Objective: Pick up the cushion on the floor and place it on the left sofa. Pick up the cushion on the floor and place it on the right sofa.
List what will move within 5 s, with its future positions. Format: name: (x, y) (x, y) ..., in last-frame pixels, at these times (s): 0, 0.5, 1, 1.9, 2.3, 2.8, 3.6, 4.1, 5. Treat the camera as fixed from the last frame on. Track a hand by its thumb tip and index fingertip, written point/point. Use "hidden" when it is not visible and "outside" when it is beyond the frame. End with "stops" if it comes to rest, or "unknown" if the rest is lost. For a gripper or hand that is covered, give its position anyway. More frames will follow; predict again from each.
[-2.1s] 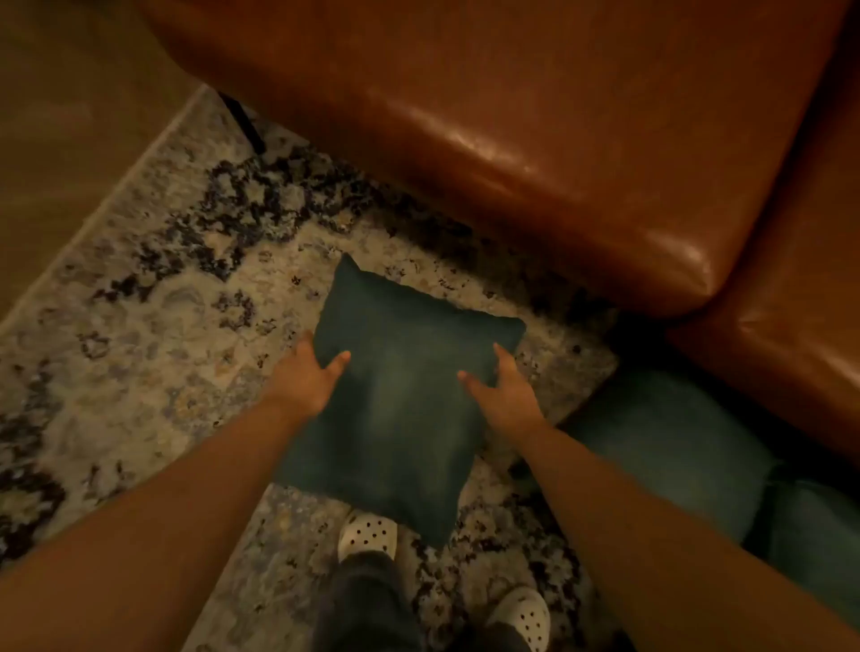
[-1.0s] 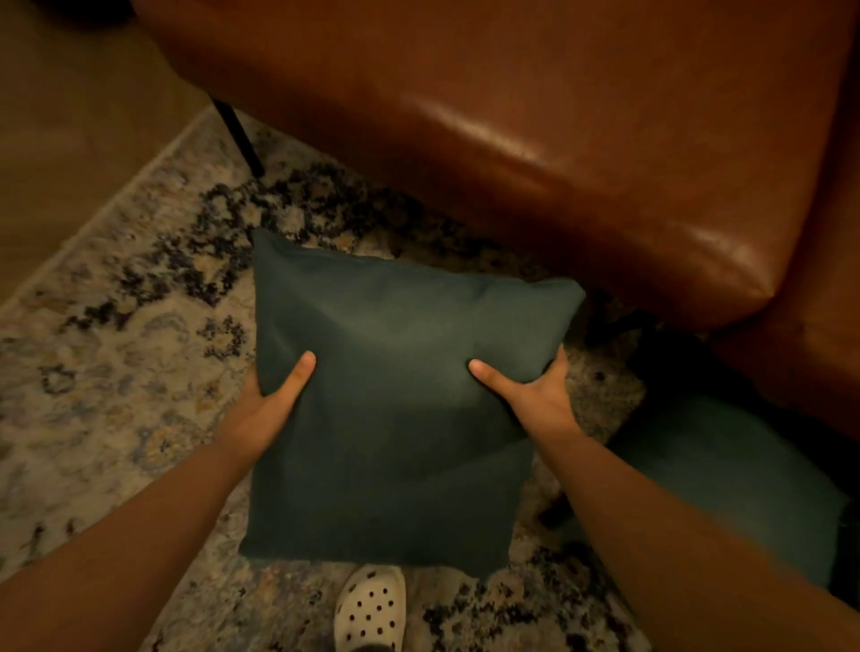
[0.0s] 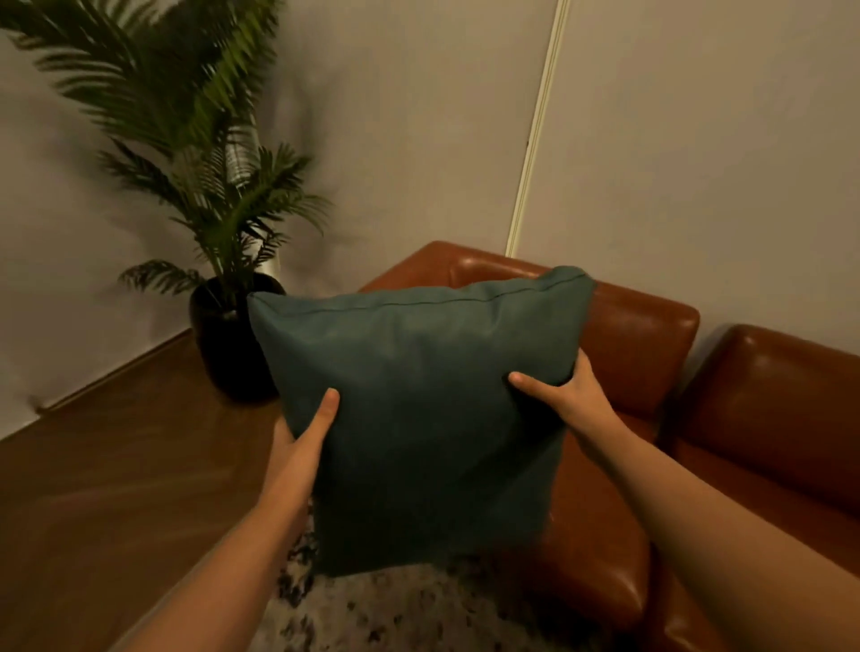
teal square cushion: (427, 417) (460, 402) (458, 324) (427, 326) (416, 338) (418, 347) (425, 328) (435, 350) (435, 350)
left hand: (332, 390)/(315, 387) (335, 324)/(340, 357) (360, 280)/(357, 314) (376, 308)/(372, 345) (367, 323)/(365, 354) (376, 330)/(378, 365) (405, 278)/(417, 301) (477, 201)/(484, 221) (651, 196)/(633, 193)
right hand: (512, 380)/(553, 334) (553, 287)/(556, 309) (520, 229)/(520, 260) (452, 238)/(454, 259) (432, 248)/(438, 270) (433, 262)/(445, 282) (451, 242)/(466, 251) (539, 195)/(533, 204) (781, 211)/(769, 210)

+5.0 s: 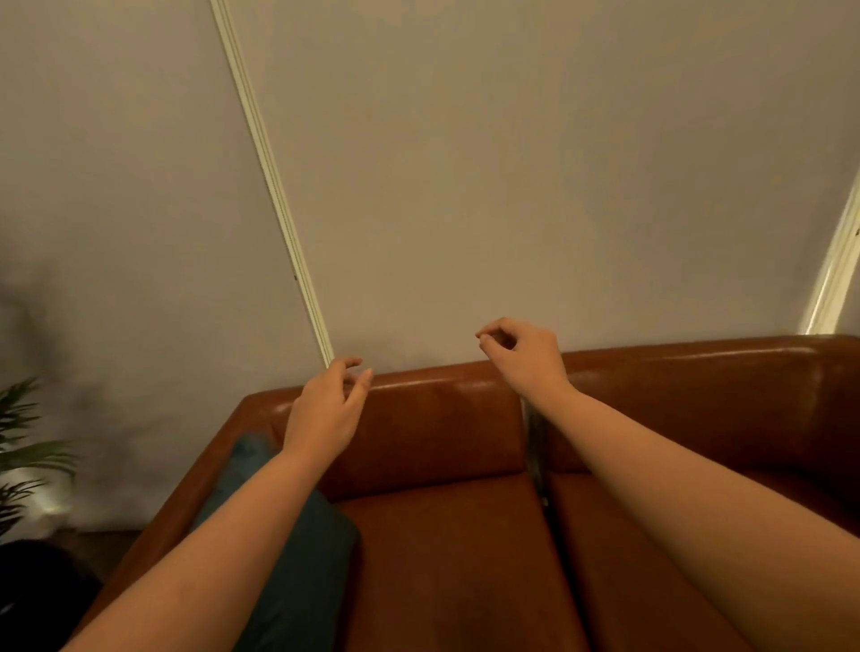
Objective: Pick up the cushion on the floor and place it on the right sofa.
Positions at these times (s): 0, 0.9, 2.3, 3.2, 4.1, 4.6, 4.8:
left hand: (371, 369)/(361, 359) outside/(582, 616) outside outside outside outside outside
right hand: (484, 338)/(476, 340) outside/(844, 629) outside outside outside outside outside

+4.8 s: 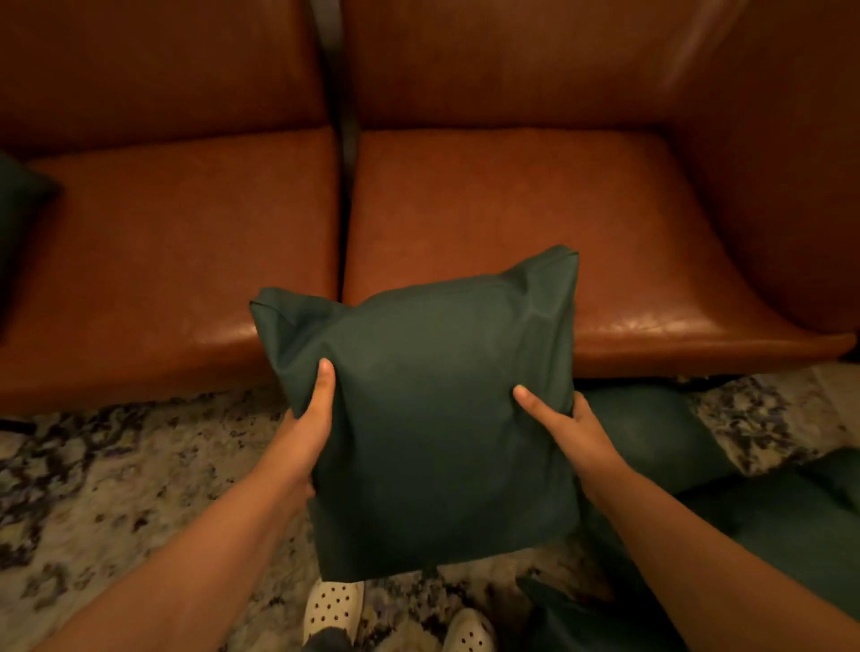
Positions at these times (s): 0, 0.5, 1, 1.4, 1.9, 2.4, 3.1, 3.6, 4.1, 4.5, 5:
teal square cushion: (437, 419) (362, 167) hidden hidden hidden outside outside outside outside outside outside
left hand: (331, 358)/(337, 377) (68, 29)/(187, 173) unknown
right hand: (517, 393)/(534, 383) (515, 121)/(533, 148) unknown

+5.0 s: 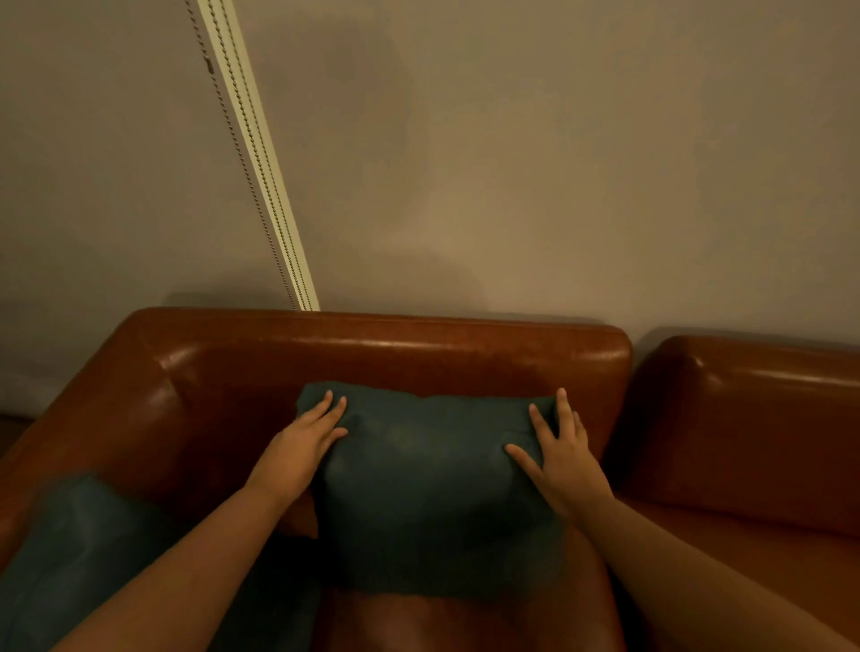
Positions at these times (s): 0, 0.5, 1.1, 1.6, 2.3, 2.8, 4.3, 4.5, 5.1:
teal square cushion: (94, 571) (94, 571) (94, 571) outside outside outside outside stops
teal square cushion: (437, 491) (409, 486) (428, 483) (448, 479) (429, 475) (406, 462) (390, 476) (383, 464) (383, 464)
left hand: (336, 435)/(346, 396) (278, 456)/(288, 425) (253, 459)/(185, 405) (147, 544)/(88, 458) (99, 648)/(66, 549) (132, 546)/(93, 460) (193, 557)/(143, 501) (247, 524)/(238, 521) outside/(584, 617)
right hand: (508, 446)/(532, 404) (469, 431)/(487, 389) (382, 492)/(404, 393) (380, 472)/(390, 426) (356, 483)/(363, 441) (334, 464)/(344, 418) (417, 518)/(414, 434) (452, 497)/(456, 469) outside/(822, 641)

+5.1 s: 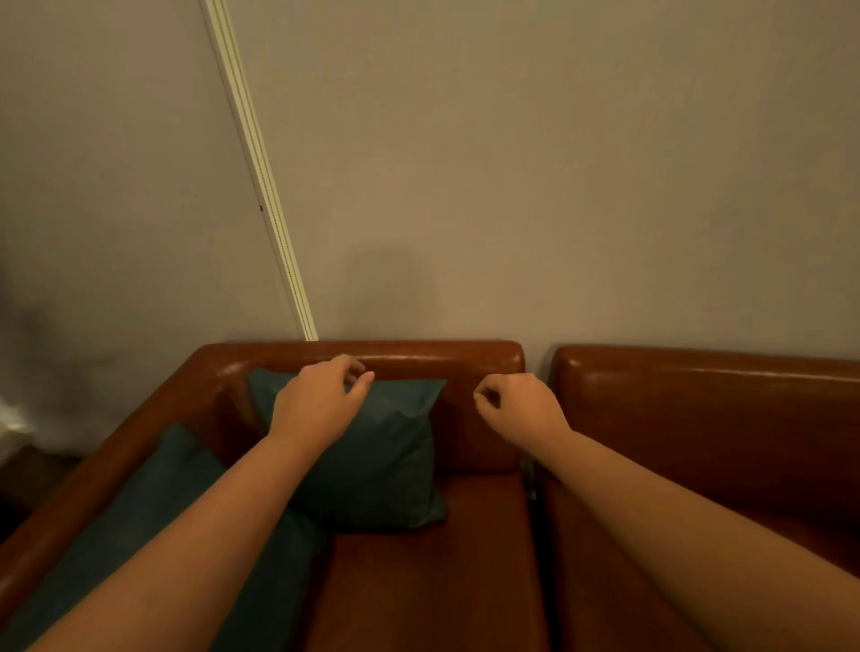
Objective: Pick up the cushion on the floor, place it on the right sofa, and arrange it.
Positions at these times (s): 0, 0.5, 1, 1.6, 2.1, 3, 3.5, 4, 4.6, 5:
left hand: (371, 367)/(363, 362) (477, 398)/(445, 366) (562, 599)/(520, 479) outside outside outside outside outside outside outside
right hand: (477, 391)/(474, 395) (609, 403)/(595, 402) outside/(752, 621) outside outside outside outside outside outside outside

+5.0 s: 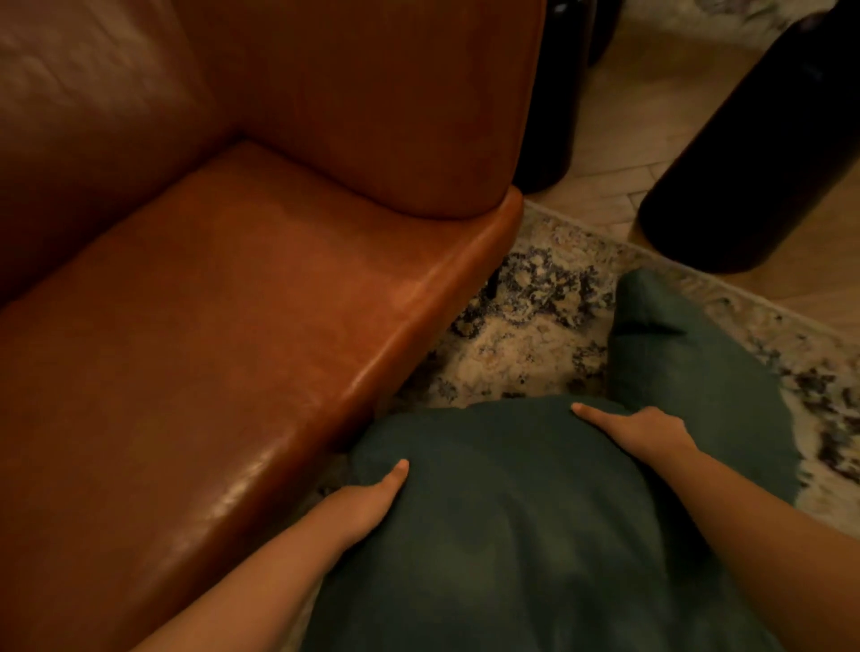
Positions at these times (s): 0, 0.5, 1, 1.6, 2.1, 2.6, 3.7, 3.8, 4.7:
teal square cushion: (517, 538) (514, 489) (121, 307) hidden hidden outside outside outside outside
left hand: (409, 454)/(384, 489) (242, 401)/(247, 455) unknown
right hand: (570, 399)/(625, 427) (590, 236)/(671, 293) unknown

